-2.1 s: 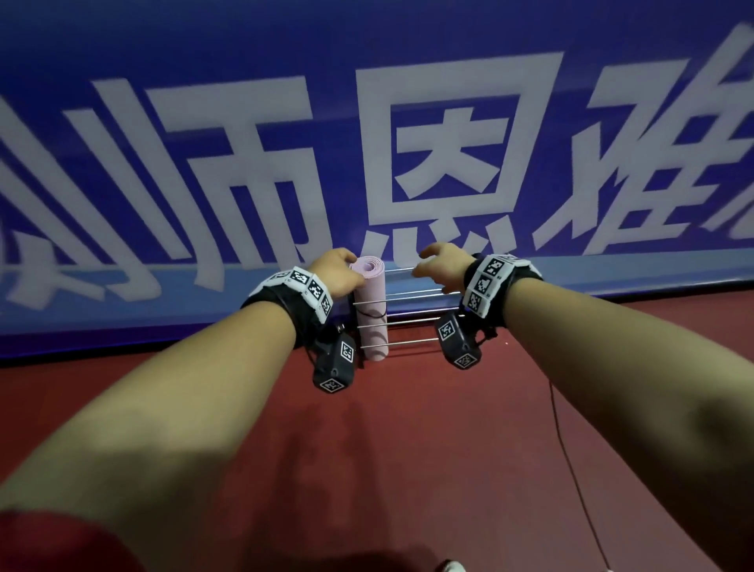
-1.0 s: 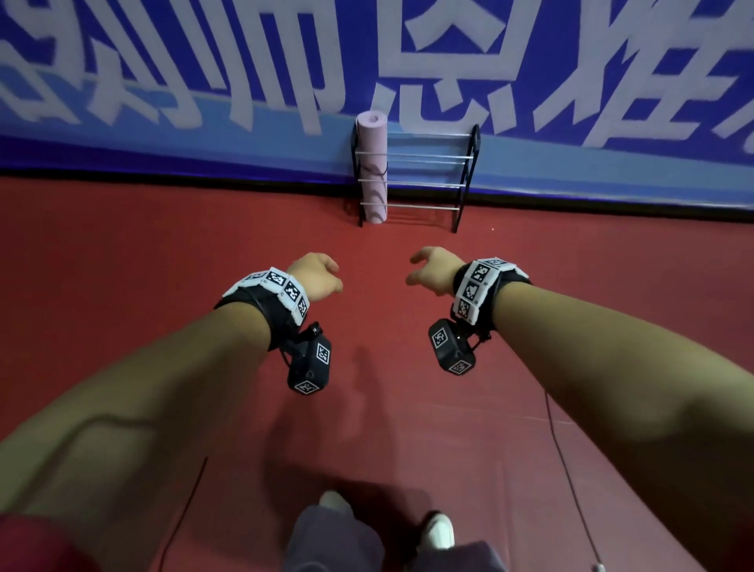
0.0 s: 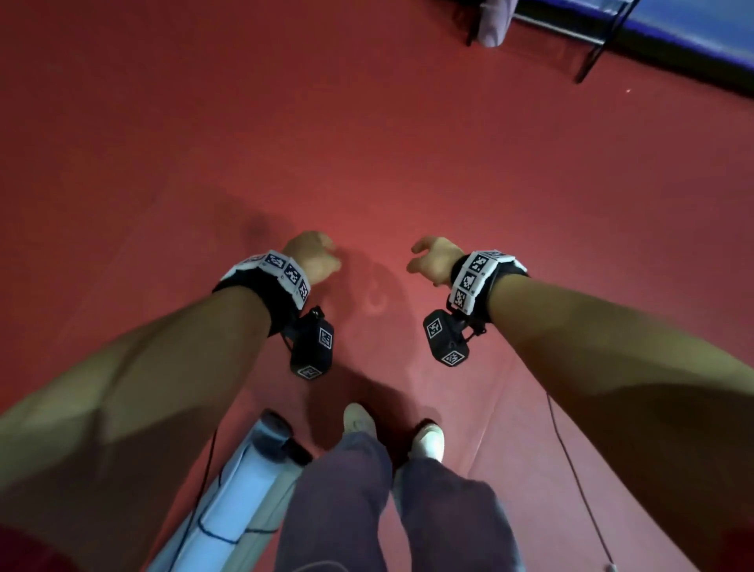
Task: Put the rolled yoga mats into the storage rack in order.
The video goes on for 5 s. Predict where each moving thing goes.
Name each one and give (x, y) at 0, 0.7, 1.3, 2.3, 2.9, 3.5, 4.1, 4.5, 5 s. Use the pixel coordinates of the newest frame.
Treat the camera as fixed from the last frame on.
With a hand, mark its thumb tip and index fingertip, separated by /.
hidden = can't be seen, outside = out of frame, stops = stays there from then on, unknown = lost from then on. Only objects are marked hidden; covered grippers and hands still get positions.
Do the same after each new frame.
light blue rolled yoga mat: (233, 507) (233, 507) (245, 485) (357, 391) (691, 169) outside outside outside outside
left hand: (335, 266)/(331, 249) (277, 424)/(279, 420) (266, 449)/(267, 448) (361, 350)/(373, 330) (633, 56)/outside outside outside outside outside
right hand: (407, 267)/(413, 253) (317, 407)/(320, 401) (289, 455)/(289, 447) (374, 368)/(375, 347) (700, 52)/(694, 41) outside outside outside outside

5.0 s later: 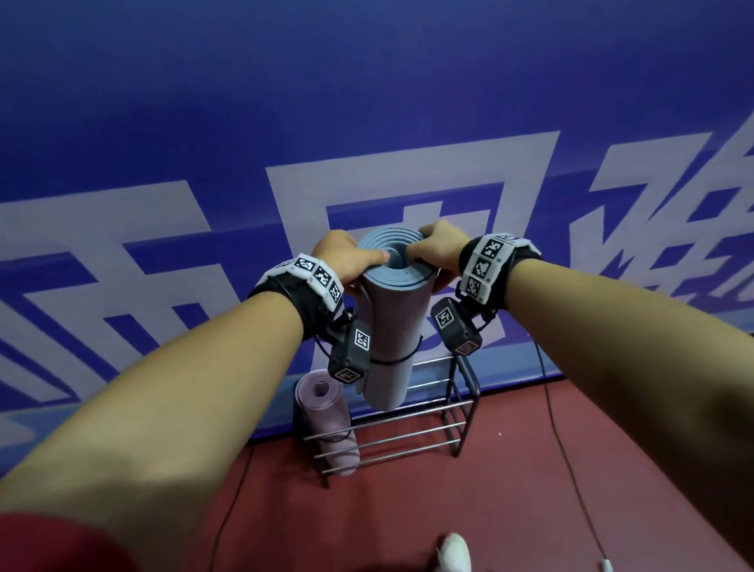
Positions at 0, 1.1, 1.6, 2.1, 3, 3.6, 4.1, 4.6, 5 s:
light blue rolled yoga mat: (394, 324) (372, 386) (371, 406) (373, 411) (375, 418) stops
left hand: (395, 254)/(366, 261) (327, 372)/(327, 374) (326, 394)/(323, 395) (319, 398)/(320, 394) (333, 354)/(332, 345) (390, 404)/(381, 381) outside unknown
right hand: (408, 258)/(408, 258) (369, 345)/(378, 334) (369, 372)/(370, 361) (367, 381)/(369, 369) (375, 343)/(383, 329) (447, 400)/(445, 368) outside unknown

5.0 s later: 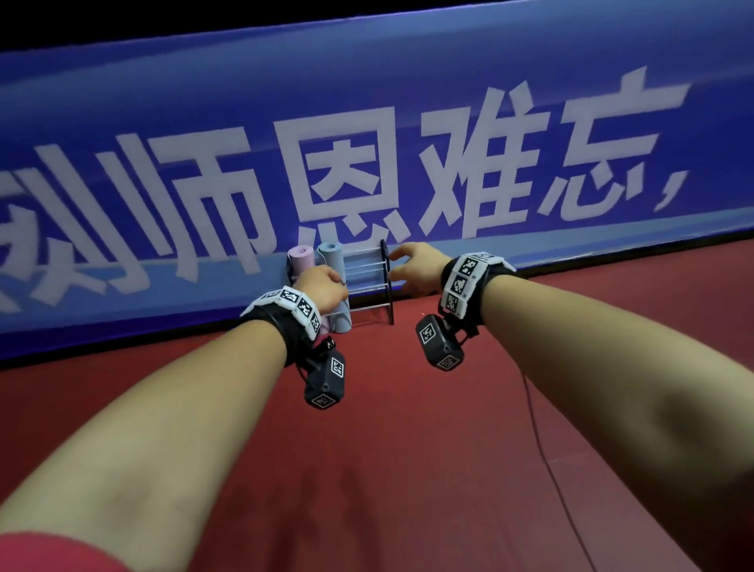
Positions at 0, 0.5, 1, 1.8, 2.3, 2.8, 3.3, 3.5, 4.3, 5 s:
left hand: (343, 294)/(344, 286) (492, 432)/(475, 405) outside outside outside outside outside outside outside (390, 558)/(391, 483)
right hand: (388, 275)/(391, 258) (593, 420)/(571, 388) outside outside outside outside outside outside outside (459, 515)/(458, 496)

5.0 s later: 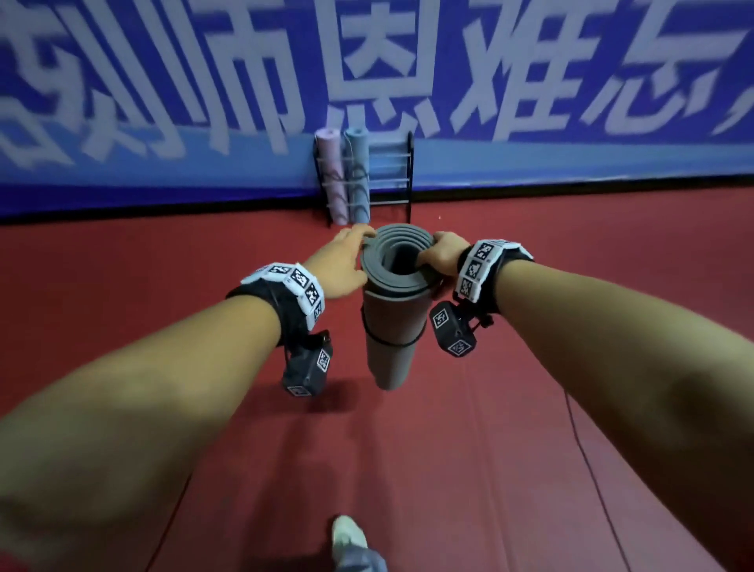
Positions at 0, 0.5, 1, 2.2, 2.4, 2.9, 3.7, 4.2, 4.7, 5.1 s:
gray rolled yoga mat: (395, 316) (369, 170) (398, 92) (387, 36) (388, 50) (386, 93) (386, 138) (385, 159) stops
left hand: (364, 277)/(373, 237) (379, 121)/(364, 138) (388, 56)/(387, 64) (385, 6)/(386, 7) (384, 19)/(384, 20) (384, 61)/(381, 66) (358, 116)/(352, 119) (354, 130)/(349, 127) stops
right hand: (417, 263)/(419, 256) (394, 127)/(398, 128) (402, 44)/(413, 53) (395, 9)/(399, 9) (394, 20)/(396, 19) (391, 61)/(394, 61) (388, 108)/(394, 110) (386, 130)/(393, 133) (380, 129)/(384, 130) (380, 129)/(387, 134)

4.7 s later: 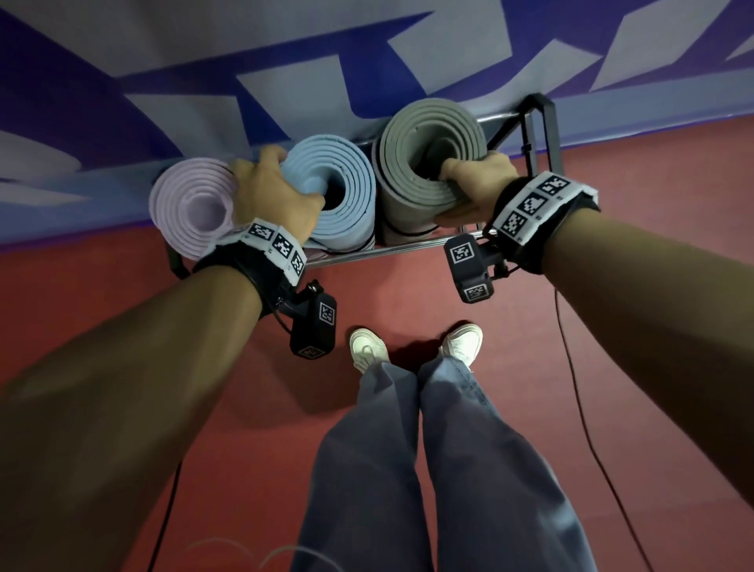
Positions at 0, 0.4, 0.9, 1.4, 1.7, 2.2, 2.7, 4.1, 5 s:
light blue rolled yoga mat: (332, 197) (340, 211) (325, 224) (332, 215) (334, 208) (337, 217) stops
gray rolled yoga mat: (424, 172) (425, 183) (427, 187) (403, 174) (407, 167) (401, 185) stops
left hand: (323, 197)/(288, 160) (322, 203)/(303, 149) (298, 220)/(288, 173) (307, 215)/(290, 157) (308, 211)/(275, 162) (281, 156)/(252, 107) unknown
right hand: (435, 177)/(450, 173) (433, 183)/(458, 177) (441, 192)/(456, 189) (397, 180)/(425, 183) (390, 164)/(424, 181) (418, 101)/(443, 106) unknown

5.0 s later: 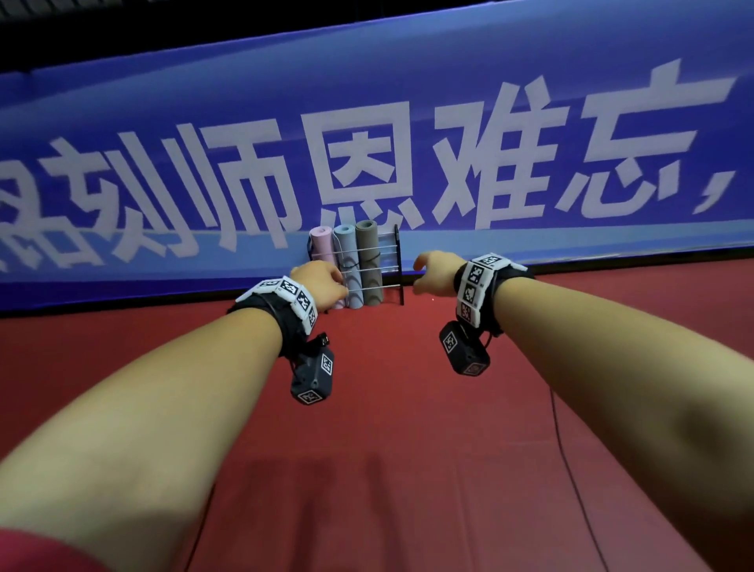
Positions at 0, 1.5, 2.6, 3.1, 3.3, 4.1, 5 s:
periwinkle blue rolled yoga mat: hidden outside outside outside outside (256, 351) (335, 171)
left hand: (344, 289)/(342, 284) outside outside outside outside (282, 316)/(290, 302) (344, 177)/(354, 169)
right hand: (417, 285)/(421, 271) outside outside outside outside (309, 282)/(331, 270) (356, 180)/(360, 157)

